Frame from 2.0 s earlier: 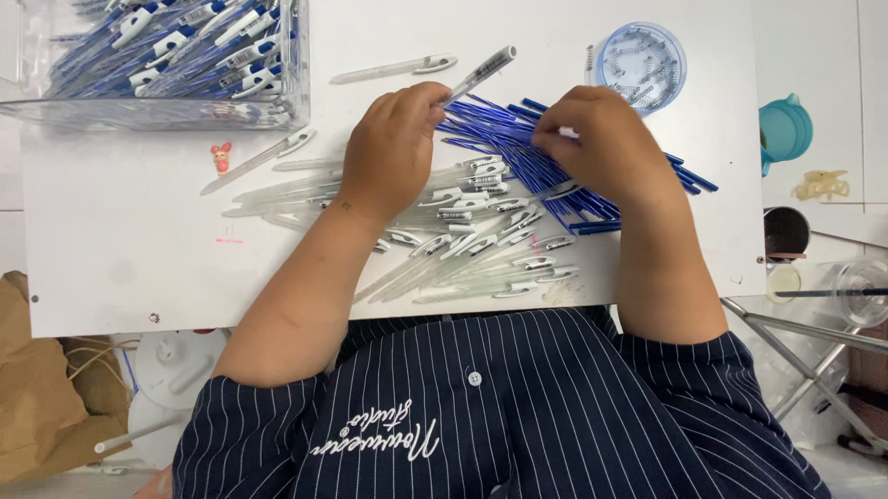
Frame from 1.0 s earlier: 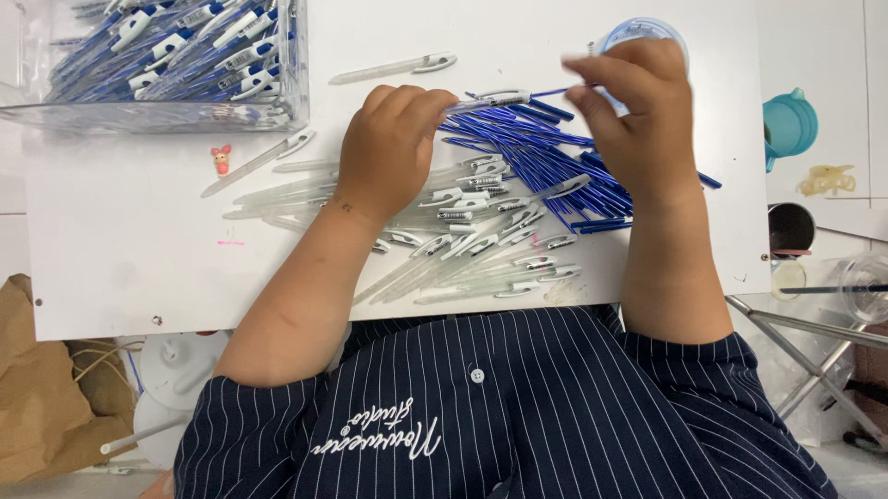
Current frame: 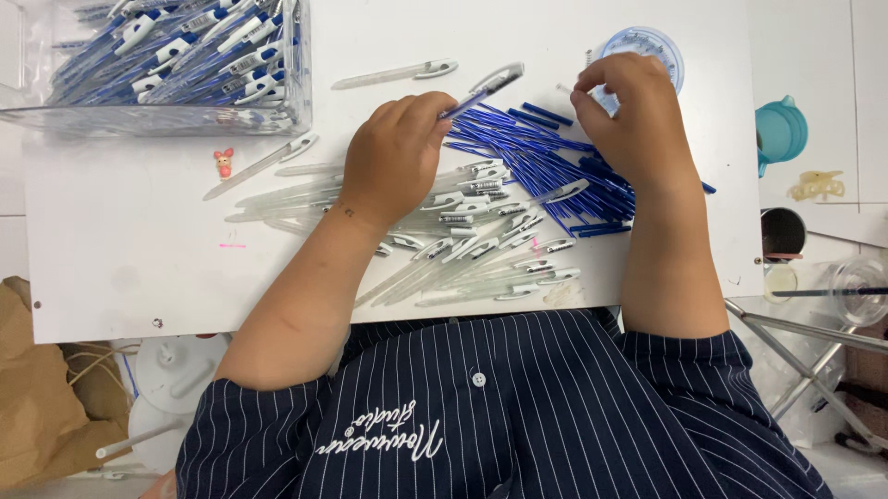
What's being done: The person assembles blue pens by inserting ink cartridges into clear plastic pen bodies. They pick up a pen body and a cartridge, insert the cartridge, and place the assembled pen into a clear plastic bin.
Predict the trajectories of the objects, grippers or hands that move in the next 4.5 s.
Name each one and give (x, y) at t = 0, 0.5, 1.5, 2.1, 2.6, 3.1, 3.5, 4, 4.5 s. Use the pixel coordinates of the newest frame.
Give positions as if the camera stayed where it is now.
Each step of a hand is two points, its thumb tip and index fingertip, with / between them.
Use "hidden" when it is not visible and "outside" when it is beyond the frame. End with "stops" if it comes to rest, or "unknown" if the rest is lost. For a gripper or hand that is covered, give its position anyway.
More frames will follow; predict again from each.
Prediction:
clear pen body with white clip: (472, 97) (472, 105) (473, 106) (480, 122) (491, 134) (495, 124) hidden hidden hidden
dark blue pen plunger: (547, 114) (543, 114) (554, 87) (540, 114) (549, 114) (559, 113) hidden hidden hidden
small metal spring: (566, 90) (498, 87) stops
clear pen body with white clip: hidden hidden hidden (325, 167) (325, 167) (325, 167) (325, 167) (376, 156) (412, 148)
left hand: (443, 124)/(450, 109) (445, 127)/(448, 113) (440, 126)/(453, 113) (444, 133)/(463, 123) (460, 148)/(469, 135) (459, 141)/(471, 127) (182, 53)/(161, 23) (382, 170)/(381, 151) (411, 154)/(413, 143)
right hand: (579, 96)/(578, 94) (555, 117)/(550, 103) (584, 93)/(575, 85) (547, 108)/(545, 117) (558, 93)/(559, 153) (588, 78)/(553, 115) (668, 38)/(634, 59) (663, 60)/(659, 61) (631, 69)/(630, 66)

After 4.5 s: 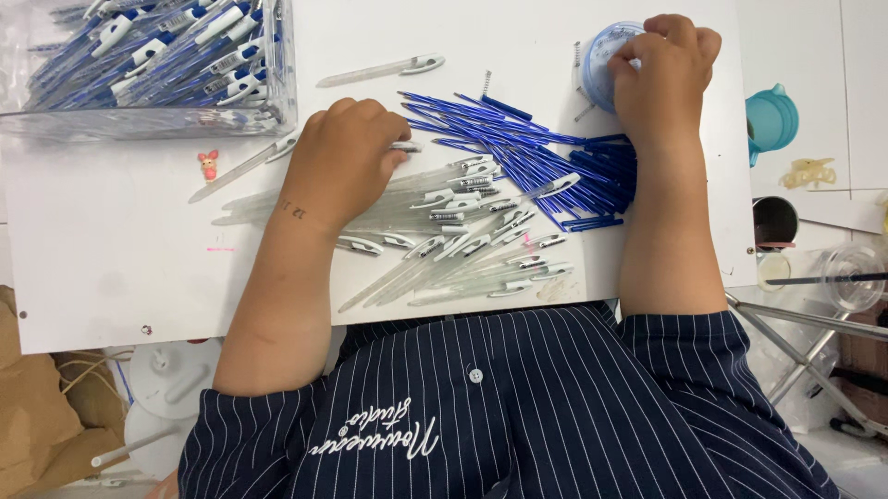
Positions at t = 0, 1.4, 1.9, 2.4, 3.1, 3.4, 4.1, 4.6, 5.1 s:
clear pen body with white clip: (400, 146) (457, 135) (459, 133) (436, 105) (442, 113) (446, 118) (456, 126) (459, 118) (451, 102)
blue ink cartridge: hidden hidden hidden (492, 134) (509, 123) (504, 127) (501, 133) hidden hidden
left hand: (400, 152)/(402, 140) (444, 157)/(452, 130) (457, 157)/(454, 143) (437, 132)/(432, 119) (439, 137)/(437, 129) (442, 141)/(438, 137) (449, 150)/(448, 142) (455, 145)/(450, 136) (447, 126)/(436, 119)
right hand: (621, 59)/(620, 56) (490, 135)/(496, 133) (495, 134)/(500, 137) (514, 138)/(511, 127) (559, 106)/(550, 113) (556, 107)/(544, 116) (544, 115)/(530, 127) (573, 103)/(574, 58) (632, 71)/(627, 56)

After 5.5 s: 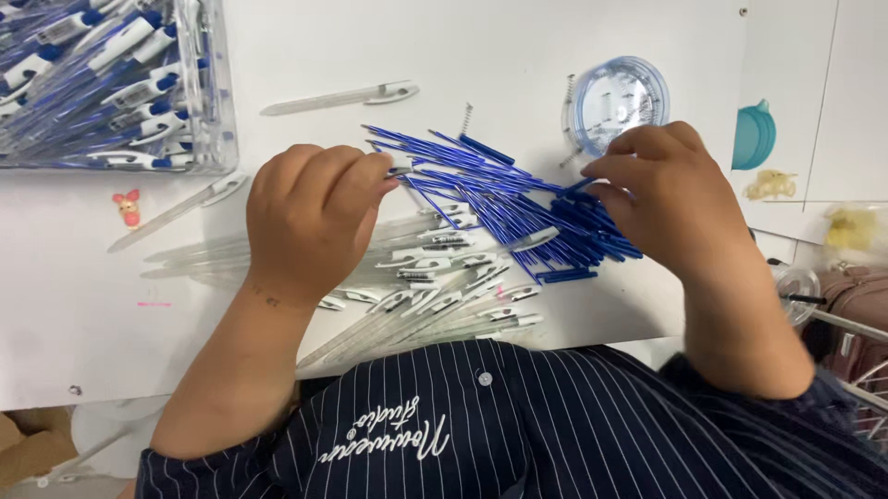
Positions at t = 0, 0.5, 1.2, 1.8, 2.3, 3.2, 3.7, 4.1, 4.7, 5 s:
clear pen body with white clip: (397, 169) (397, 171) (409, 173) (454, 214) (466, 223) (429, 189) (433, 179) (158, 63) hidden hidden
dark blue pen plunger: (579, 184) (570, 178) (592, 198) (514, 213) (497, 226) (464, 188) (483, 180) (202, 61) hidden hidden
left hand: (387, 165)/(378, 167) (388, 169)/(382, 166) (402, 180)/(398, 176) (450, 221)/(457, 195) (459, 226)/(472, 204) (425, 196)/(429, 159) (413, 179)/(424, 158) (165, 90)/(168, 49) (381, 216)/(391, 207) (380, 208)/(391, 201)
right hand: (599, 190)/(586, 170) (591, 185)/(587, 176) (589, 204)/(589, 194) (540, 206)/(535, 211) (513, 215)/(499, 228) (467, 182)/(460, 180) (490, 175)/(477, 164) (584, 111)/(578, 119) (618, 110)/(616, 99) (608, 111)/(609, 104)

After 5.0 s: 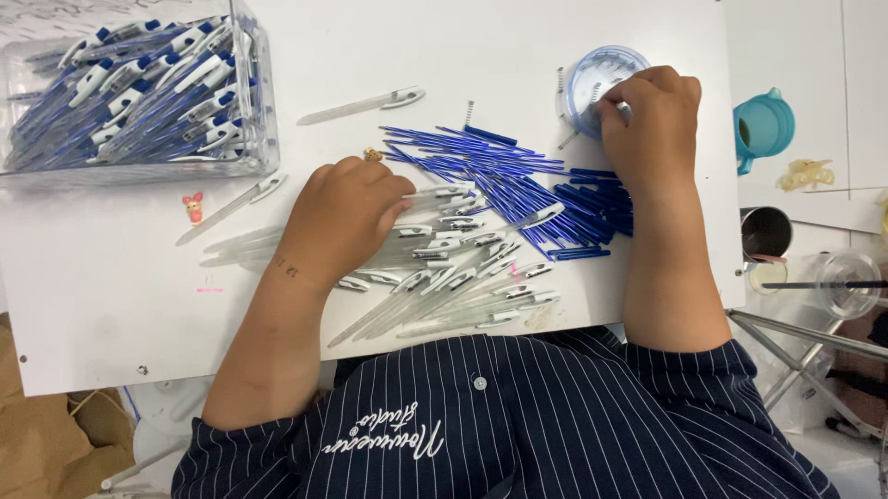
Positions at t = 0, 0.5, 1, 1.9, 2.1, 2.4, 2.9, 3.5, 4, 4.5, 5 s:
clear pen body with white clip: (420, 194) (428, 175) (427, 171) (446, 177) (449, 183) (447, 184) (435, 169) (456, 171) (456, 169) (450, 181) (448, 173)
blue ink cartridge: hidden hidden hidden hidden hidden hidden hidden hidden (513, 159) (504, 174) (502, 164)
left hand: (399, 204)/(409, 197) (394, 187)/(410, 177) (395, 185)/(414, 172) (413, 186)/(426, 176) (415, 189)/(430, 180) (415, 189)/(429, 180) (409, 180)/(420, 168) (416, 190)/(437, 168) (408, 184)/(432, 163) (414, 191)/(434, 176) (413, 188)/(428, 174)
right hand: (607, 105)/(607, 99) (611, 106)/(606, 103) (604, 95)/(596, 98) (508, 167)/(501, 167) (504, 174)/(493, 172) (491, 178)/(483, 162) (494, 178)/(490, 170) (508, 181)/(505, 169) (533, 174)/(522, 161) (523, 173)/(510, 166) (528, 166)/(512, 161)

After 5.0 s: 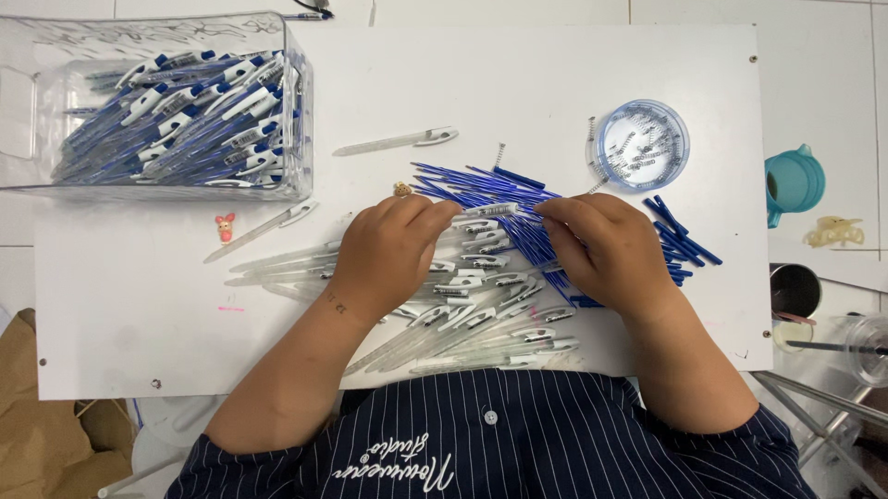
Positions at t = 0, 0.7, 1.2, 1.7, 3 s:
clear pen body with white clip: (473, 212) (482, 228) (447, 200) (490, 226) (489, 233)
dark blue pen plunger: hidden hidden (668, 206) (585, 216) (540, 232)
left hand: (437, 224)/(453, 212) (443, 239)/(470, 231) (423, 212)/(434, 199) (449, 237)/(471, 223) (460, 233)/(468, 228)
right hand: (555, 213)/(539, 207) (510, 254)/(510, 214) (668, 197)/(685, 192) (597, 214)/(587, 209) (536, 212)/(526, 244)

